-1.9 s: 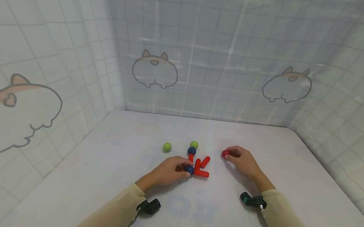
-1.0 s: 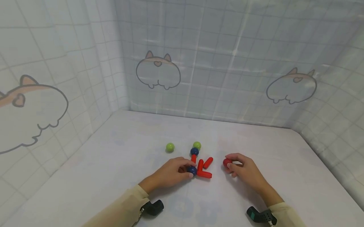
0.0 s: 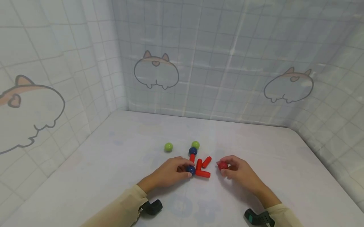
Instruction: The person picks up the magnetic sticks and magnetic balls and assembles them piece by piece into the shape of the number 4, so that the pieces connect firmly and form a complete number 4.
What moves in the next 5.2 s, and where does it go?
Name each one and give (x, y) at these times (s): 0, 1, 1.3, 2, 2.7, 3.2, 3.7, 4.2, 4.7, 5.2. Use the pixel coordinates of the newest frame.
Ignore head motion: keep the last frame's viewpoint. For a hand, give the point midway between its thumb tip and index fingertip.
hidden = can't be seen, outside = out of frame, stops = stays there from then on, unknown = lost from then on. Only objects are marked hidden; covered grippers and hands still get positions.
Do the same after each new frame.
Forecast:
red magnetic ball: (223, 166) (217, 173) stops
red magnetic stick: (206, 162) (206, 162) (206, 162) (206, 162) (206, 162) (206, 162) (206, 162) (207, 163) (212, 157) (216, 158)
right hand: (216, 168) (210, 175) (209, 176) (208, 177) (211, 162) (204, 160) (201, 163) (203, 165) (207, 158) (210, 155)

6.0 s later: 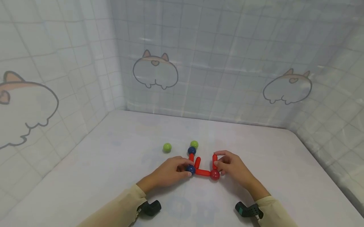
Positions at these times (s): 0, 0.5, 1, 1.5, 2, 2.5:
right hand: (210, 160) (210, 161) (210, 161) (212, 161) (215, 159) (214, 150)

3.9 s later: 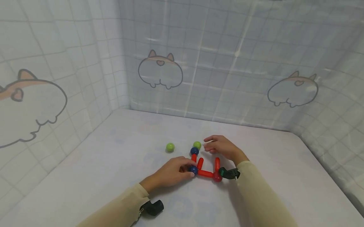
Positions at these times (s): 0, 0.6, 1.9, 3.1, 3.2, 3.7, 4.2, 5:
green magnetic ball: (197, 145) (197, 145) (200, 145) (211, 145) (212, 145) (217, 148) (218, 153) (217, 155)
right hand: (200, 144) (195, 145) (195, 147) (205, 145) (205, 146) (211, 148) (212, 153) (211, 155)

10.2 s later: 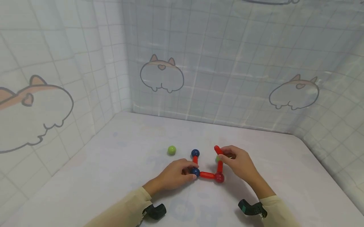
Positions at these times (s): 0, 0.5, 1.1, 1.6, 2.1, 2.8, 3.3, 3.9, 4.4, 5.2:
red magnetic ball: (220, 178) (220, 177) (219, 176) (220, 175) (221, 175) (221, 174) (223, 171) (224, 168) stops
red magnetic stick: (220, 167) (221, 167) (220, 166) (220, 165) (222, 165) (222, 164) (224, 161) stops
red magnetic stick: (219, 151) (229, 161) (226, 160) (227, 160) (231, 165) (231, 175) (229, 181) (227, 180) stops
green magnetic ball: (218, 159) (222, 157) (221, 157) (221, 156) (222, 156) (224, 155) (224, 152) stops
blue magnetic ball: (195, 172) (196, 171) (195, 170) (196, 169) (198, 168) (199, 166) (200, 164) stops
blue magnetic ball: (195, 153) (197, 152) (197, 151) (198, 150) (199, 151) (199, 149) (201, 147) stops
red magnetic stick: (195, 160) (197, 159) (197, 158) (197, 157) (199, 157) (200, 155) (202, 153) stops
red magnetic stick: (208, 175) (208, 174) (207, 173) (208, 172) (210, 172) (211, 170) (212, 168) stops
left hand: (192, 174) (193, 172) (192, 170) (193, 170) (197, 171) (199, 169) (201, 166) stops
right hand: (215, 155) (224, 163) (222, 163) (223, 162) (227, 166) (227, 172) (224, 177) (222, 177) stops

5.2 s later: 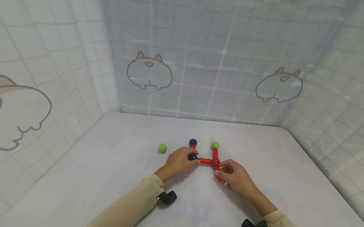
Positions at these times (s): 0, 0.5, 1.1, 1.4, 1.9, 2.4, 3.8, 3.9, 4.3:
green magnetic ball: (163, 148) (163, 148) (163, 148) (163, 148) (163, 148) (163, 148) (167, 147) (168, 147) (178, 149)
left hand: (194, 160) (193, 159) (194, 159) (193, 159) (182, 153) (161, 141) (162, 147) (164, 148) (174, 150)
right hand: (212, 171) (212, 171) (213, 170) (214, 170) (213, 170) (214, 168) (212, 162) stops

